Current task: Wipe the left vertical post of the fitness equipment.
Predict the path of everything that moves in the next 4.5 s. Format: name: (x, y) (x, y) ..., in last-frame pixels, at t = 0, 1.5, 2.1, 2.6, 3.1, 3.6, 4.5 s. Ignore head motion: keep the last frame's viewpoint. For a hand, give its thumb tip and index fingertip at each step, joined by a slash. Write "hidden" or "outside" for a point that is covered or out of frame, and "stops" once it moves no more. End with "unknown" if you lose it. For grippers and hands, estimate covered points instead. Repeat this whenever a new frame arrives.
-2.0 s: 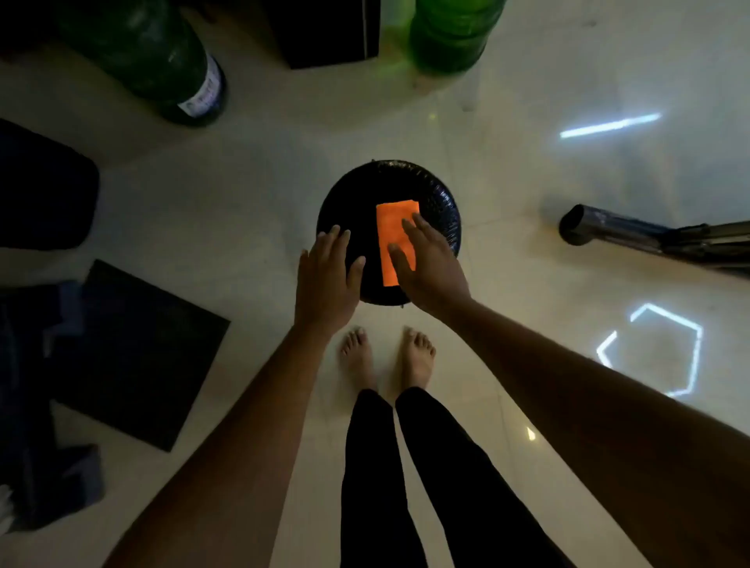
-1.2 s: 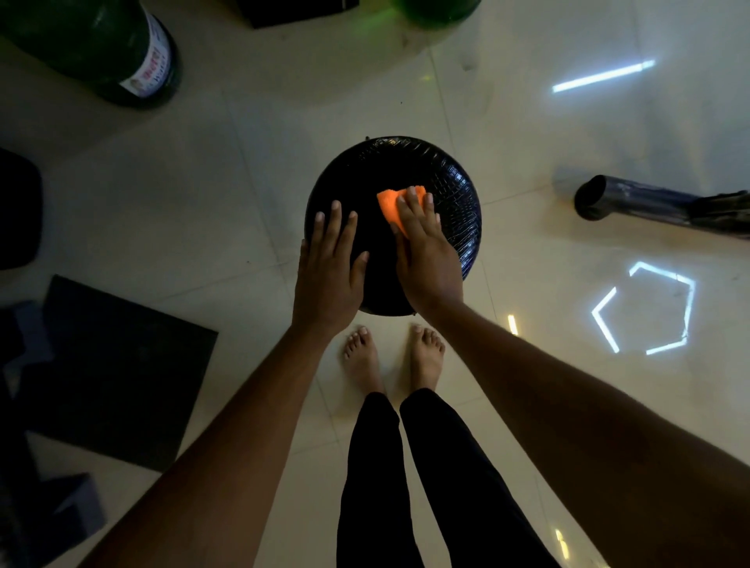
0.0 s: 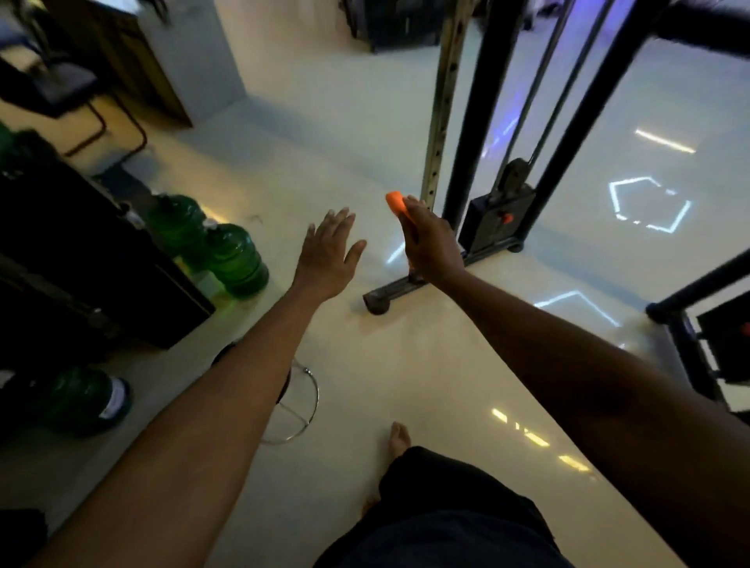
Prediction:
orange cloth: (398, 205) outside outside outside outside outside outside
left hand: (362, 240)/(351, 214) outside outside outside outside outside outside
right hand: (400, 215)/(402, 196) outside outside outside unknown

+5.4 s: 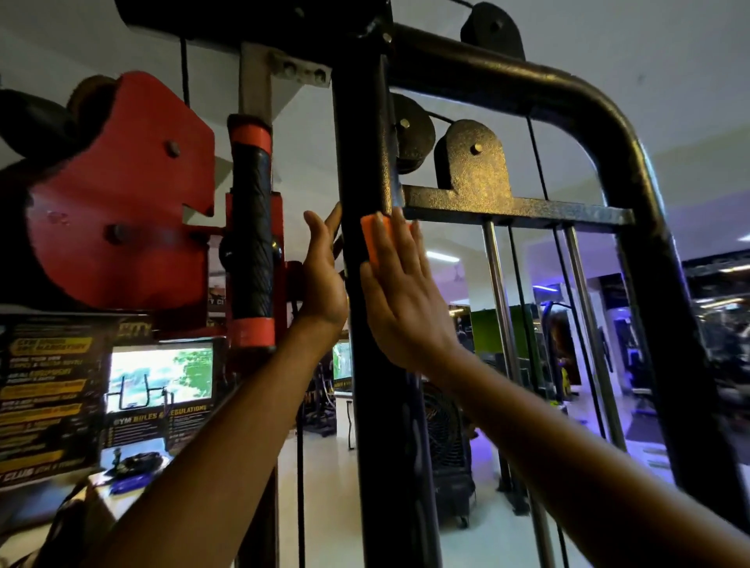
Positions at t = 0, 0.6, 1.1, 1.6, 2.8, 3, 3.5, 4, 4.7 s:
orange cloth: (381, 238) (387, 249) (402, 334) (411, 355) (405, 416) (399, 352) (401, 434) (411, 541) (414, 489)
left hand: (308, 221)/(343, 205) (349, 247)/(345, 216) (357, 266)/(349, 237) (370, 297)/(352, 267) (362, 305)/(362, 271) (362, 318)/(353, 282) (356, 359)/(361, 320) (377, 402)/(356, 347) (374, 444)/(363, 394)
right hand: (369, 266)/(381, 211) (372, 282)/(388, 228) (379, 371)/(399, 315) (388, 386)/(406, 329) (384, 451)/(401, 388) (376, 386)/(398, 331) (381, 481)/(402, 420) outside/(407, 515) (388, 529)/(412, 465)

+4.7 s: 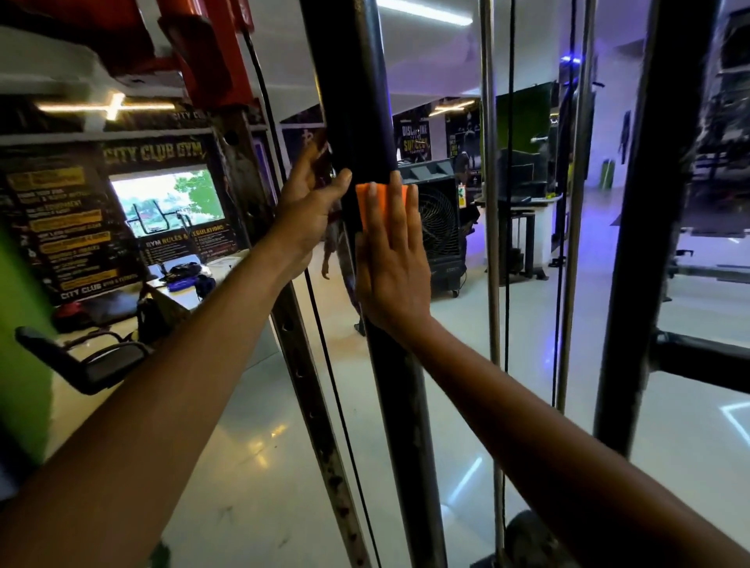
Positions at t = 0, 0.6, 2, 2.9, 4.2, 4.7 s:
orange cloth: (384, 206) (373, 286) (400, 340) (409, 378) (415, 413) (415, 403)
left hand: (348, 173)/(334, 131) (333, 191)/(342, 159) (362, 263)/(358, 233) (370, 304)/(364, 280) (381, 366)/(382, 347) (381, 378)/(380, 356)
right hand: (364, 235)/(382, 188) (364, 325)/(359, 283) (383, 362)/(399, 320) (388, 403)/(409, 360) (398, 438)/(418, 400) (396, 424)/(414, 388)

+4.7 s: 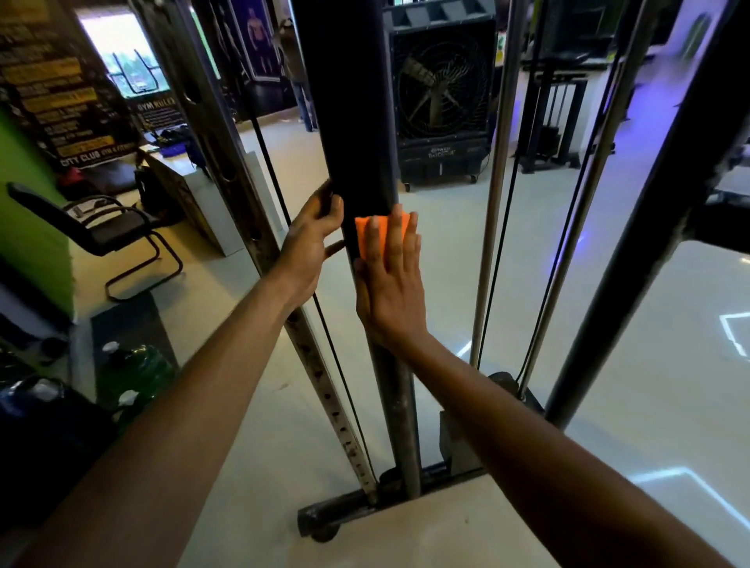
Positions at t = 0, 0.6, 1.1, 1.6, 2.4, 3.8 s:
orange cloth: (383, 237) (387, 315) (392, 326) (390, 332) (394, 364) (402, 377)
left hand: (340, 198)/(344, 177) (344, 247)/(355, 229) (352, 288)/(368, 275) (355, 313)/(356, 284) (357, 335)/(363, 307) (380, 354)/(365, 325)
right hand: (360, 260)/(382, 216) (372, 335)/(385, 303) (377, 341)/(386, 310) (377, 348)/(387, 317) (389, 377)/(394, 355) (394, 387)/(410, 365)

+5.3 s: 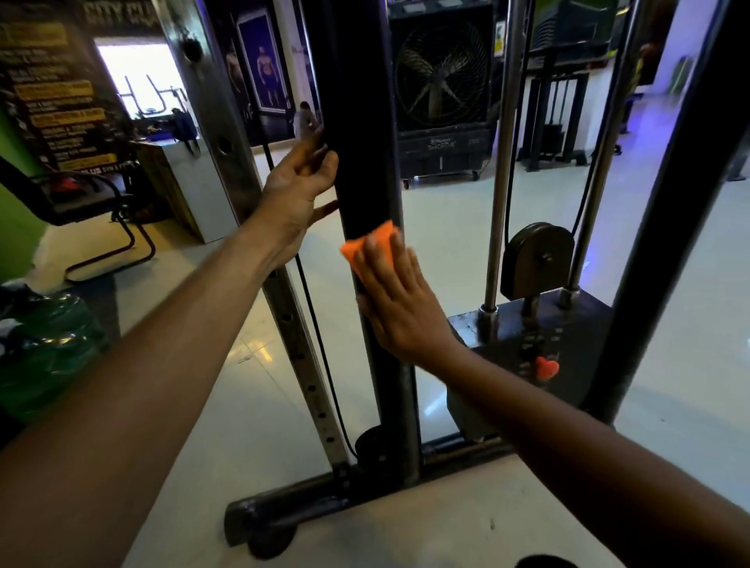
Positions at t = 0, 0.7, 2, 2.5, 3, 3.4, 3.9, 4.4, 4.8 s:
orange cloth: (371, 249) (372, 208) (393, 314) (387, 352) (390, 376) (385, 391) (397, 392) (401, 350) (399, 357)
left hand: (334, 163)/(332, 132) (333, 182)/(338, 155) (356, 277)/(358, 259) (350, 308)/(359, 288) (353, 342)/(363, 322) (349, 346)/(363, 328) (357, 357)/(369, 337) (354, 357)/(369, 342) (353, 361)/(369, 344)
right hand: (362, 295)/(369, 246) (364, 246)/(374, 198) (376, 342)/(396, 307) (379, 380)/(387, 346) (384, 403)/(390, 372) (378, 422)/(379, 391) (382, 406)/(401, 377) (386, 374)/(411, 341) (384, 382)/(406, 349)

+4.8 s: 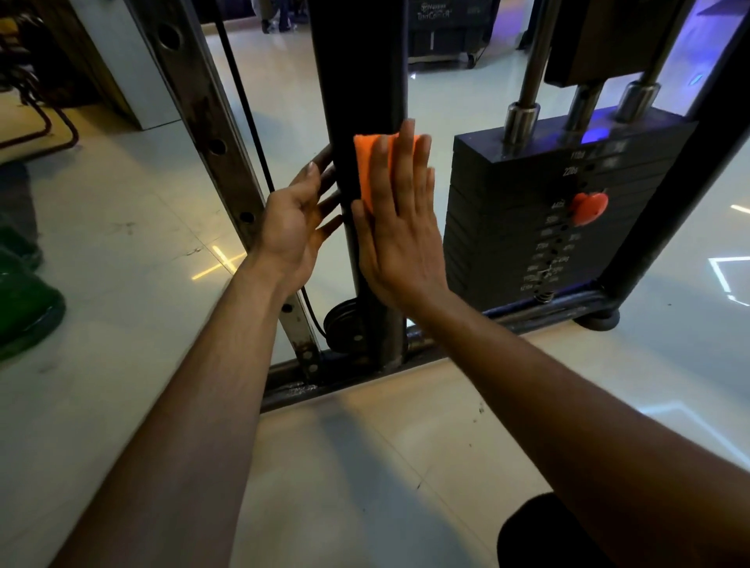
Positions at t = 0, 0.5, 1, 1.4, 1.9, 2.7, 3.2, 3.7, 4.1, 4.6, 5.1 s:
orange cloth: (386, 167) (383, 259) (386, 307) (391, 330) (389, 334) (393, 356) (393, 354) (405, 350) (383, 357) (377, 366) (340, 374)
left hand: (314, 177)/(339, 159) (338, 216)/(348, 194) (356, 262)/(359, 243) (359, 276)/(355, 250) (361, 303)/(356, 270) (344, 359)/(345, 318) (363, 354)/(346, 318) (342, 364)/(348, 320) (326, 367)/(344, 324) (325, 377)/(335, 335) (305, 396)/(300, 367)
right hand: (362, 209)/(397, 154) (366, 297)/(385, 251) (370, 333)/(389, 295) (374, 353)/(394, 318) (375, 350)/(398, 316) (381, 370)/(406, 338) (378, 352)/(418, 339) (396, 363)/(423, 327) (390, 383)/(376, 355) (374, 390)/(365, 359) (346, 407)/(336, 369)

